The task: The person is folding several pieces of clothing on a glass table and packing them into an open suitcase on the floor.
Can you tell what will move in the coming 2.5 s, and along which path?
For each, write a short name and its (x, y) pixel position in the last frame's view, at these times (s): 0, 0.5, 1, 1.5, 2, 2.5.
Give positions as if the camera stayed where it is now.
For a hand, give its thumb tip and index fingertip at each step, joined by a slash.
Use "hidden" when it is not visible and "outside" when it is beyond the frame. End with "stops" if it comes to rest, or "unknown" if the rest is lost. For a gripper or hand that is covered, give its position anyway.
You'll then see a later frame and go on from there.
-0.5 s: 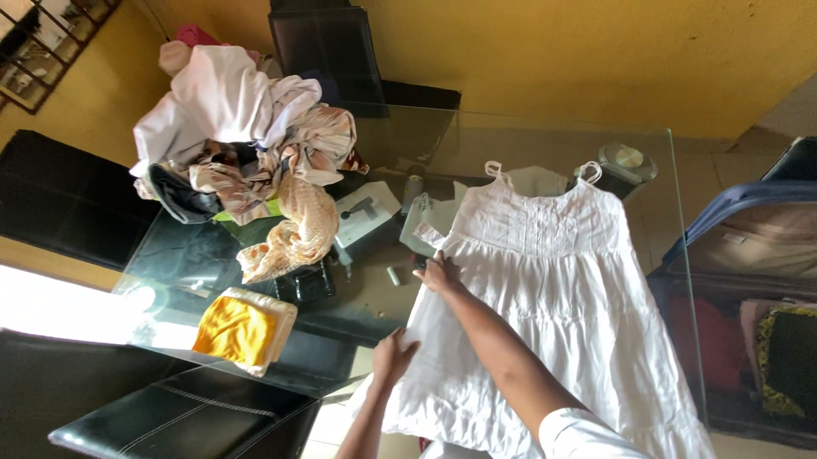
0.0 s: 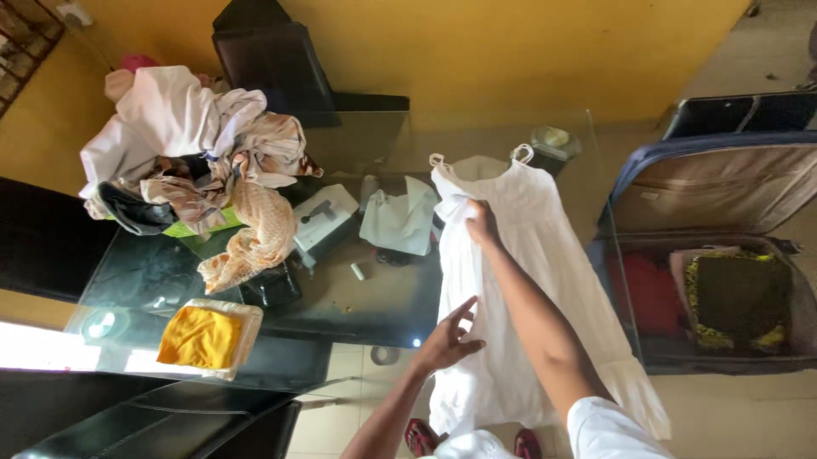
white sleeveless dress: (517, 293) (539, 303) (554, 306) (559, 310) (559, 319) (546, 307)
left hand: (483, 346)/(475, 296) (606, 398)/(590, 347) (627, 428)/(620, 411) (517, 409)/(488, 401) (512, 428)/(506, 424) outside
right hand: (469, 218)/(467, 199) (577, 274)/(590, 253) (597, 373)/(610, 363) (622, 379)/(634, 369) (643, 384)/(646, 383) (641, 383)/(642, 378)

